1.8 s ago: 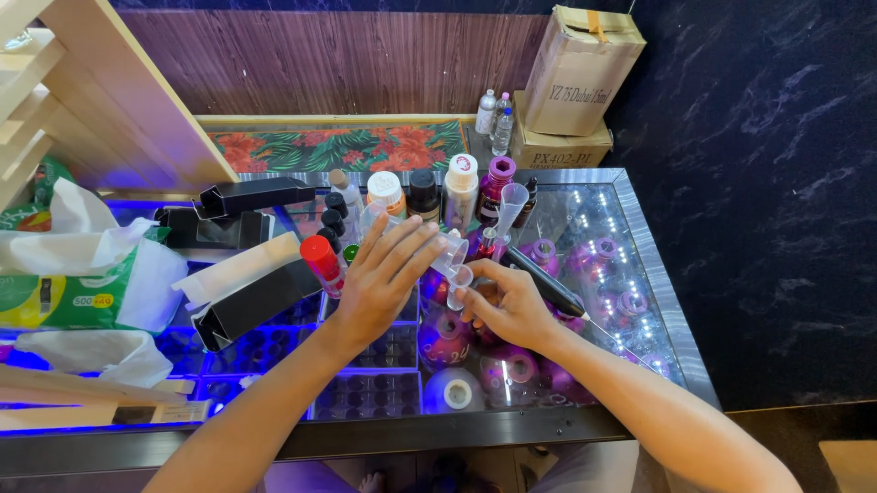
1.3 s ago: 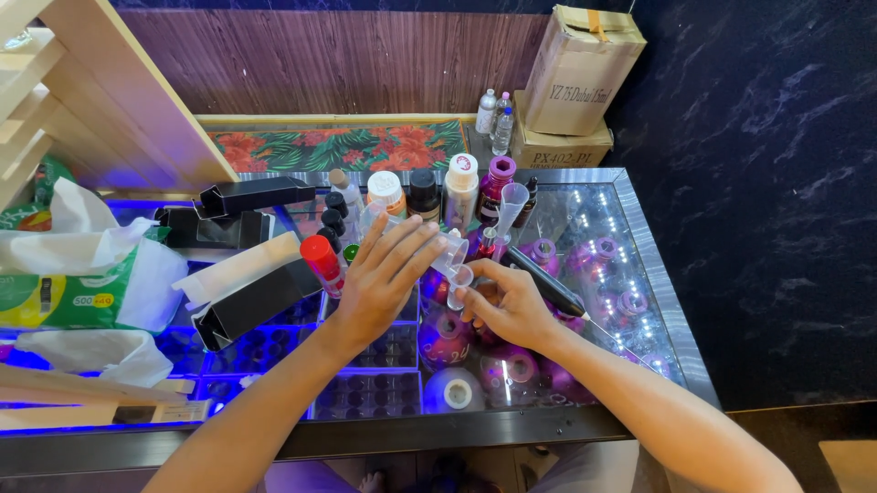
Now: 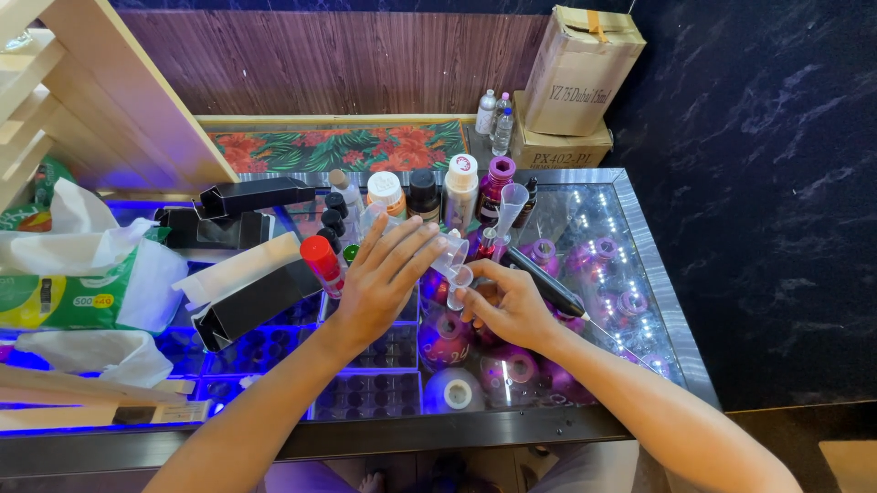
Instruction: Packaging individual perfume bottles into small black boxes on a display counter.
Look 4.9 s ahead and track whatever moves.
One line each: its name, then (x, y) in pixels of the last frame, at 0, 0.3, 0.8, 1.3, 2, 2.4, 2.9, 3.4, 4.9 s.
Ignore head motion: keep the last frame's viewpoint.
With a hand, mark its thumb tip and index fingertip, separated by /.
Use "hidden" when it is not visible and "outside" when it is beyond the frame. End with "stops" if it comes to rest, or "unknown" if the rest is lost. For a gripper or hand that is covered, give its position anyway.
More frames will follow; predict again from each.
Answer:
wide clear measuring cup: (444, 252) (443, 251) (431, 251) (433, 249) (437, 254) (436, 253) (446, 244) (440, 243) (433, 237)
small clear funnel: (460, 278) (461, 280) (460, 280) (464, 277) (487, 248) (491, 239) (490, 235) (491, 232) hidden
left hand: (422, 252)/(448, 237) (432, 255)/(441, 233) (443, 264)/(425, 223) (441, 269)/(419, 215) (442, 272)/(436, 226) (445, 268)/(431, 222) (437, 267)/(422, 219) (436, 274)/(428, 259) (467, 313)/(457, 285)
right hand: (466, 292)/(453, 277) (473, 295)/(453, 272) (478, 286)/(465, 271) (476, 282)/(460, 274) (491, 283)/(489, 244) (491, 275)/(488, 239) (499, 257)/(482, 248) (495, 260)/(476, 248) (506, 264)/(487, 265)

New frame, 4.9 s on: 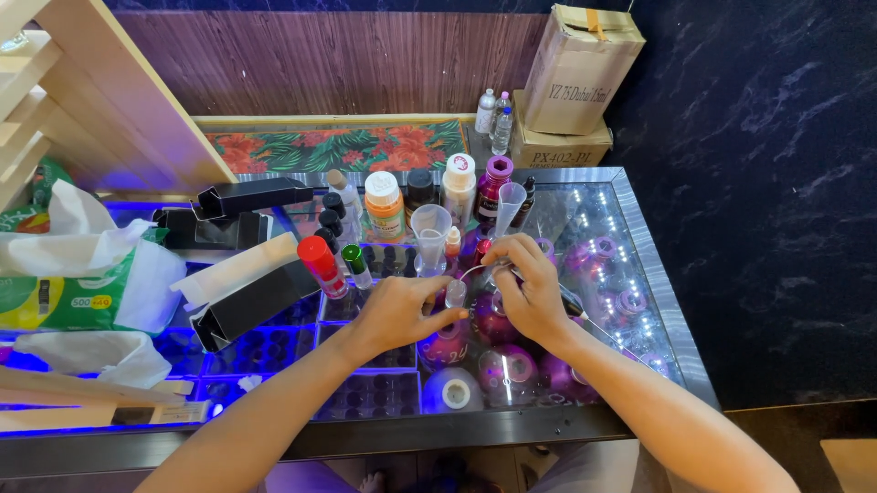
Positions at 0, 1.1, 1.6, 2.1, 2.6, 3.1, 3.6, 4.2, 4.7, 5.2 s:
silver spray pump with tube: (486, 264) (469, 275) (460, 280) (459, 282) (459, 283) (459, 283) (458, 284) (460, 283) (465, 281) (471, 282)
left hand: (465, 312)/(455, 284) (464, 305)/(457, 291) (465, 307)/(444, 304) (466, 306)/(436, 308) (466, 307)/(439, 309) (466, 308)/(440, 307) (466, 307)/(442, 307) (465, 305)/(441, 309) (463, 305)/(456, 289) (451, 301)/(449, 294)
right hand: (504, 263)/(485, 264) (462, 283)/(462, 261) (461, 289)/(446, 263) (455, 291)/(449, 269) (457, 290)/(449, 271) (460, 288)/(449, 272) (462, 288)/(451, 273) (456, 291)/(452, 267) (460, 287)/(456, 270) (459, 284)/(466, 271)

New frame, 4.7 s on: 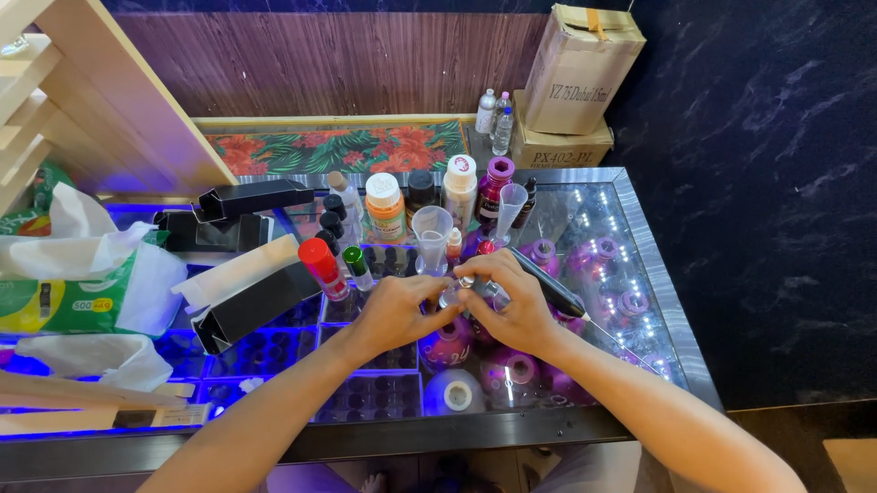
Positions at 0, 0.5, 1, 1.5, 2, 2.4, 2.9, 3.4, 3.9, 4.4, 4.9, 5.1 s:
small clear glass perfume bottle: (451, 294) (445, 289) (450, 296) (453, 296) (459, 296) (462, 294) (445, 284) (450, 287) (446, 289) (445, 293) (439, 296) (416, 297)
silver spray pump with tube: (466, 282) (473, 283) (486, 292) (483, 290) (473, 283) (465, 277) (456, 270) (455, 273) hidden hidden hidden hidden
metallic red cap: (486, 248) (486, 248) (486, 248) (486, 248) (486, 248) (486, 248) (485, 246) (484, 245) (457, 272) (450, 280) (445, 284) (421, 282)
left hand: (464, 306)/(457, 290) (452, 302)/(450, 294) (460, 312)/(456, 296) (467, 313)/(454, 295) (464, 307)/(450, 286) (469, 305)/(452, 288) (459, 292)/(453, 270) (460, 297)/(455, 275) (462, 291)/(461, 273) (460, 291)/(456, 275) (446, 306)/(430, 288) (417, 318)/(386, 318)
right hand: (461, 288)/(457, 271) (461, 285)/(467, 272) (465, 276)/(488, 298) (464, 271)/(481, 293) (471, 266)/(494, 305) (471, 265)/(493, 302) (471, 267)/(468, 244) (479, 256)/(483, 236) (452, 284)/(457, 255) (451, 295)/(447, 262) (437, 299)/(442, 261) (414, 301)/(416, 269)

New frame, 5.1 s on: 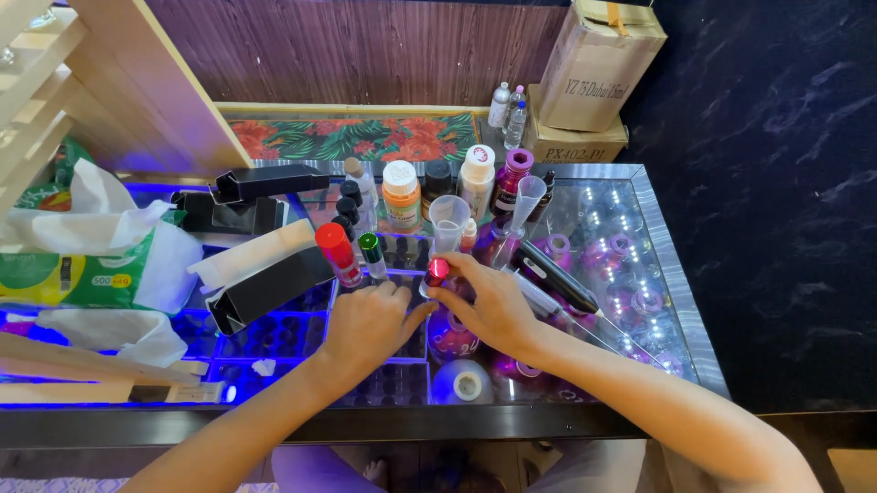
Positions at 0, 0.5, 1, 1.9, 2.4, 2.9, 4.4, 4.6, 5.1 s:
wide clear measuring cup: (447, 225) (447, 225) (447, 225) (447, 225) (447, 225) (451, 235) (579, 200) stops
small clear glass perfume bottle: (430, 286) (387, 283) stops
metallic red cap: (437, 271) (386, 266) (379, 268) stops
clear plastic syringe: (537, 293) (537, 293) (570, 265) (608, 232) (599, 243) (591, 254) stops
narrow clear measuring cup: (525, 204) (525, 204) (525, 204) (525, 204) (524, 204) (507, 204) (593, 166) stops
small orange dropper bottle: (469, 234) (469, 234) (469, 234) (469, 234) (469, 234) (469, 234) (469, 234) (469, 234) (505, 246)
left hand: (430, 308)/(399, 307) (403, 311)/(373, 315) (431, 310)/(407, 314) (516, 305)/(508, 277) (465, 298)/(459, 262) (470, 301)/(460, 268) (571, 269)/(564, 238) (533, 281)/(521, 263) (483, 291)/(472, 284)
right hand: (429, 290)/(432, 258) (383, 285)/(384, 251) (466, 272)/(468, 262) (585, 246)/(606, 221) (518, 230)/(533, 220) (509, 239)/(519, 227) (571, 235)/(576, 234) (529, 246)/(530, 236) (498, 256)/(504, 238)

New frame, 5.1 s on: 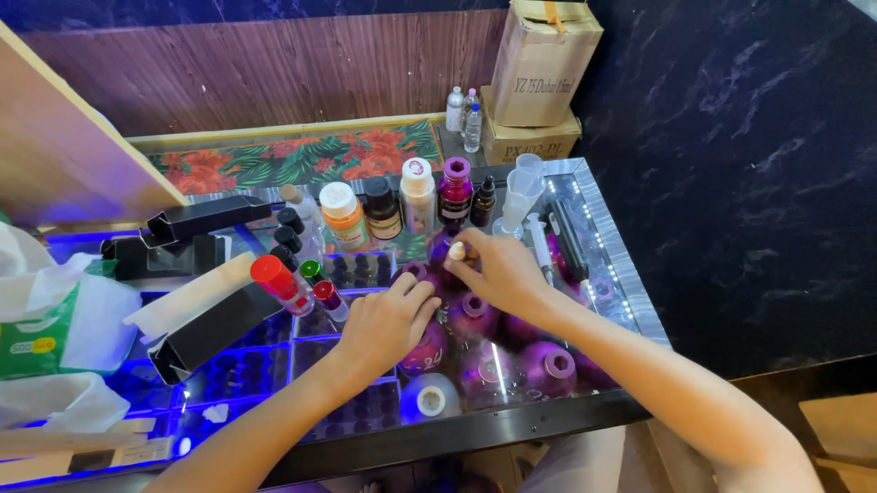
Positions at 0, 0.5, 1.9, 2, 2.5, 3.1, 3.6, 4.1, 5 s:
small clear glass perfume bottle: (337, 311) (337, 311) (374, 294) (401, 287) (493, 254) (486, 258) stops
metallic red cap: (326, 294) (326, 294) (372, 279) (400, 272) (497, 237) stops
small orange dropper bottle: (456, 253) (535, 233) (528, 240) stops
green-capped perfume bottle: (312, 275) (312, 275) (352, 277) (380, 269) (477, 233) stops
perfume bottle with large bright red cap: (281, 285) (281, 285) (281, 285) (281, 285) (281, 285) (281, 285) (281, 285) (301, 288) (372, 234)
left hand: (438, 302)/(427, 295) (488, 303)/(491, 281) (355, 314)/(343, 293) (382, 297)/(371, 272) (469, 256)/(465, 233) (449, 284)/(439, 271) (315, 326)/(284, 327) (326, 316)/(298, 313) (309, 315)/(275, 306)
right hand: (451, 264)/(455, 245) (523, 245)/(539, 225) (354, 298)/(354, 277) (386, 292)/(389, 272) (468, 258)/(492, 250) (480, 261)/(502, 210) (308, 311)/(298, 258) (293, 309)/(292, 265) (357, 245)/(381, 196)

